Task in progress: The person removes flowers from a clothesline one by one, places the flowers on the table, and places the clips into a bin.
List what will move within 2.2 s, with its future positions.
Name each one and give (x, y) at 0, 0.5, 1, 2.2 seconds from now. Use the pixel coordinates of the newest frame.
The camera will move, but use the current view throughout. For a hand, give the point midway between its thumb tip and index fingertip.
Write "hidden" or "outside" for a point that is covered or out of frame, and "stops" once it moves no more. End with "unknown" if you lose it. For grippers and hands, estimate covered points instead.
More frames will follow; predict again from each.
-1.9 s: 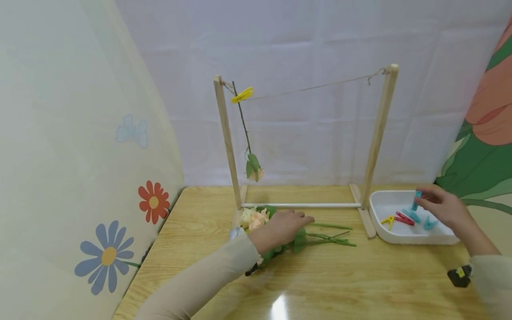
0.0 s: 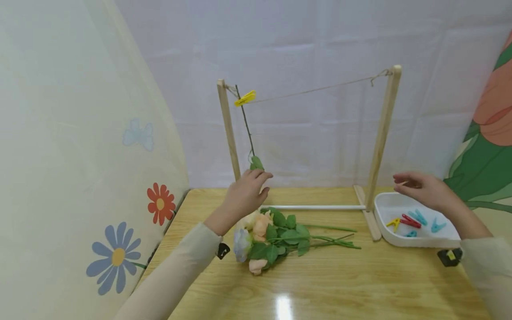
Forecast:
left hand: (254, 182) (241, 166) (234, 150) (235, 128)
right hand: (375, 182) (365, 172) (356, 161) (317, 136)

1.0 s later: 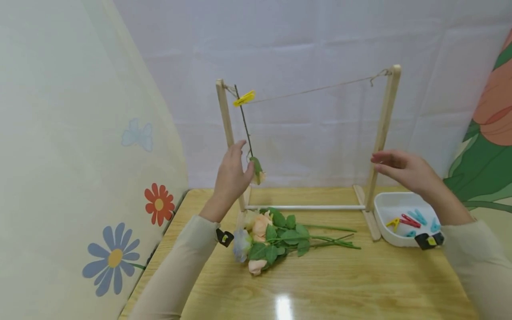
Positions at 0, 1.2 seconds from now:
left hand: (233, 151) (234, 128)
right hand: (355, 161) (317, 137)

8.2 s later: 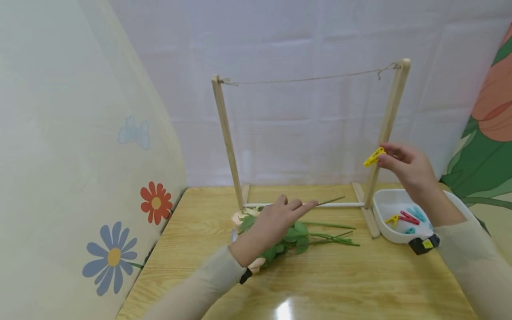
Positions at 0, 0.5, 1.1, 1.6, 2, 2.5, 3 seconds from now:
yellow clothespin: (374, 157) (382, 166) (390, 171) (400, 177) (405, 181) (403, 186) (389, 212)
peach rose with long stem: (278, 213) (281, 221) (282, 228) (284, 231) (284, 234) (281, 236) (279, 237)
left hand: (286, 206) (290, 214) (292, 223) (293, 229) (291, 232) (290, 234) (284, 233)
right hand: (359, 152) (369, 160) (377, 167) (388, 172) (391, 174) (388, 179) (384, 179)

